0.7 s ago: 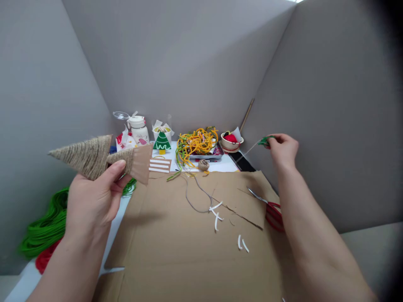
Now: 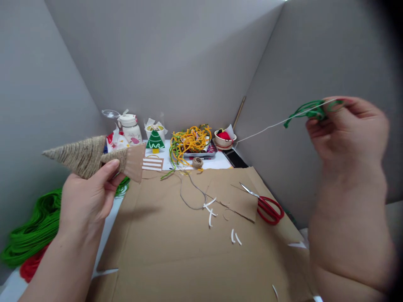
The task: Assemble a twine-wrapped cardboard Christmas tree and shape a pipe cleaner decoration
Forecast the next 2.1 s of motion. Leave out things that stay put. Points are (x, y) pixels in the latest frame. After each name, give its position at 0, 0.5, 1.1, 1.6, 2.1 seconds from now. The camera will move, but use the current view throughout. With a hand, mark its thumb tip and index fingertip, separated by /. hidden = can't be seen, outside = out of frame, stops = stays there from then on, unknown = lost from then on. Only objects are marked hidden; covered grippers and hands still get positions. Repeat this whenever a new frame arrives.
small green yarn bundle: (311, 111) (320, 104) (259, 174) (242, 183) (242, 183)
small jute twine ball: (197, 163) (197, 163) (197, 163) (197, 163) (221, 150)
thin white string: (261, 131) (288, 152) (234, 194) stops
left hand: (120, 162)/(109, 157) (122, 161)/(109, 160) (120, 163)/(106, 163) (119, 163)/(107, 161) (117, 162)/(103, 164)
right hand: (324, 105)/(331, 103) (335, 97)/(339, 94) (264, 170)/(252, 161) (217, 162)/(215, 161) (224, 148)/(219, 151)

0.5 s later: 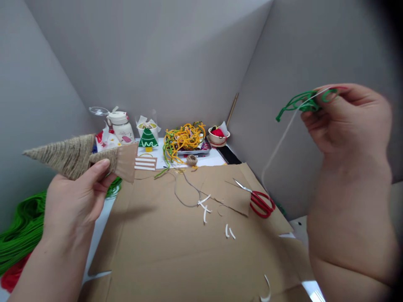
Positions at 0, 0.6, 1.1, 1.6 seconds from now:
small green yarn bundle: (305, 102) (251, 170) (235, 179) (235, 179)
small jute twine ball: (192, 160) (192, 160) (192, 160) (214, 148)
thin white string: (277, 148) (228, 190) stops
right hand: (318, 96)/(322, 94) (255, 166)/(244, 158) (211, 160)/(209, 159) (217, 145)/(213, 148)

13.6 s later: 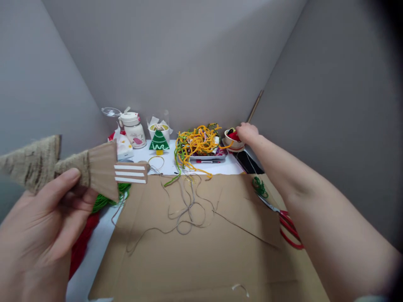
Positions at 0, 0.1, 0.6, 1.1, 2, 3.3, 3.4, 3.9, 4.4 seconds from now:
twine-wrapped cardboard tree: (63, 166) (67, 166) (179, 186) (181, 187) (190, 191) (202, 201) (203, 202) (211, 208) (186, 189)
loose jute twine strand: (184, 218) (184, 218) (184, 218) (183, 228) (182, 216) (213, 196) (213, 196) (211, 196) (182, 223)
left hand: (85, 173)/(71, 180) (87, 173)/(71, 178) (187, 189)/(177, 173) (190, 189)/(181, 177) (202, 195)/(192, 185) (212, 204)/(203, 195) (214, 207)/(205, 196) (219, 212)/(211, 199) (198, 191)/(186, 180)
right hand: (236, 133)/(237, 133) (234, 129)/(234, 127) (223, 177)/(215, 177) (202, 229)/(194, 219) (207, 235)/(192, 234) (236, 201)/(232, 205) (237, 200)/(234, 204) (231, 204)/(228, 207) (199, 238)/(197, 250)

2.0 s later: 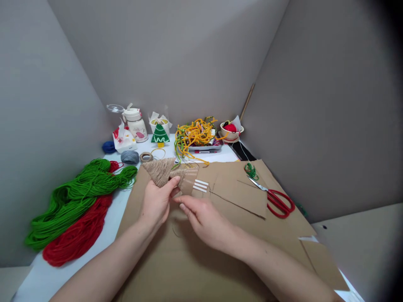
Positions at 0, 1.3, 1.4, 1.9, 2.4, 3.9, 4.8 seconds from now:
twine-wrapped cardboard tree: (172, 174) (184, 183) (185, 184) (190, 188) (168, 173) (174, 177) (177, 178)
loose jute twine strand: (176, 199) (206, 183) (206, 182) (204, 182) (178, 205) (209, 192) (197, 169)
left hand: (181, 177)/(176, 170) (191, 185)/(187, 179) (192, 187)/(189, 180) (194, 191)/(192, 182) (176, 174)/(170, 165) (180, 182)/(172, 172) (179, 183)/(177, 171)
right hand: (182, 209)/(171, 208) (213, 183)/(211, 186) (214, 182)/(212, 186) (210, 186)/(208, 189) (179, 213)/(178, 222) (221, 192)/(223, 197) (199, 186)/(198, 190)

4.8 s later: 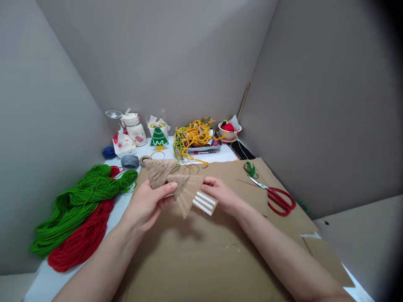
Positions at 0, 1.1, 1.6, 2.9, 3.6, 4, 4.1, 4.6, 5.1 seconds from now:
twine-wrapped cardboard tree: (175, 180) (179, 185) (180, 191) (177, 183) (179, 189) (167, 177) (167, 177) (174, 179) (185, 190)
loose jute twine strand: (196, 170) (199, 187) (204, 183) (204, 186) (201, 185) (177, 210) (179, 207) (190, 206) (208, 185)
left hand: (177, 184)/(175, 174) (184, 189)/(180, 181) (184, 195)/(182, 182) (182, 187)/(177, 177) (183, 193)/(182, 183) (175, 180)/(169, 169) (175, 179)/(168, 169) (183, 183)/(177, 177) (191, 193)/(186, 183)
right hand: (197, 187)/(197, 191) (205, 191)/(203, 196) (208, 184)/(207, 188) (211, 186)/(209, 191) (204, 185)/(203, 190) (181, 208)/(178, 218) (178, 215)/(173, 225) (195, 209)/(196, 221) (214, 188)/(214, 191)

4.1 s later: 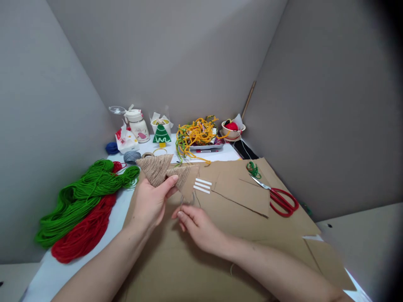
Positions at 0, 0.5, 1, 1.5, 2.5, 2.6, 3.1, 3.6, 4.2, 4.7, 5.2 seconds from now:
twine-wrapped cardboard tree: (169, 174) (177, 176) (188, 187) (182, 184) (177, 180) (180, 183) (187, 190) (189, 187) (189, 183) (188, 186) (185, 184)
loose jute twine strand: (181, 205) (192, 204) (211, 183) (201, 174) (200, 190) (203, 185) (208, 193) (207, 190) (206, 190) (205, 193) (204, 180)
left hand: (178, 176)/(171, 166) (186, 180)/(180, 174) (194, 190)/(189, 181) (187, 187)/(184, 178) (184, 183)/(178, 175) (186, 186)/(181, 176) (192, 197)/(191, 184) (189, 189)/(187, 177) (194, 191)/(192, 194) (198, 199)/(198, 187) (194, 190)/(193, 183)
right hand: (180, 212)/(174, 222) (197, 206)/(198, 218) (217, 187)/(216, 190) (201, 189)/(200, 190) (206, 194)/(202, 195) (210, 190)/(206, 192) (212, 196)/(210, 196) (209, 195)/(211, 197) (208, 193)/(209, 195) (208, 197)/(209, 200) (207, 186)/(207, 189)

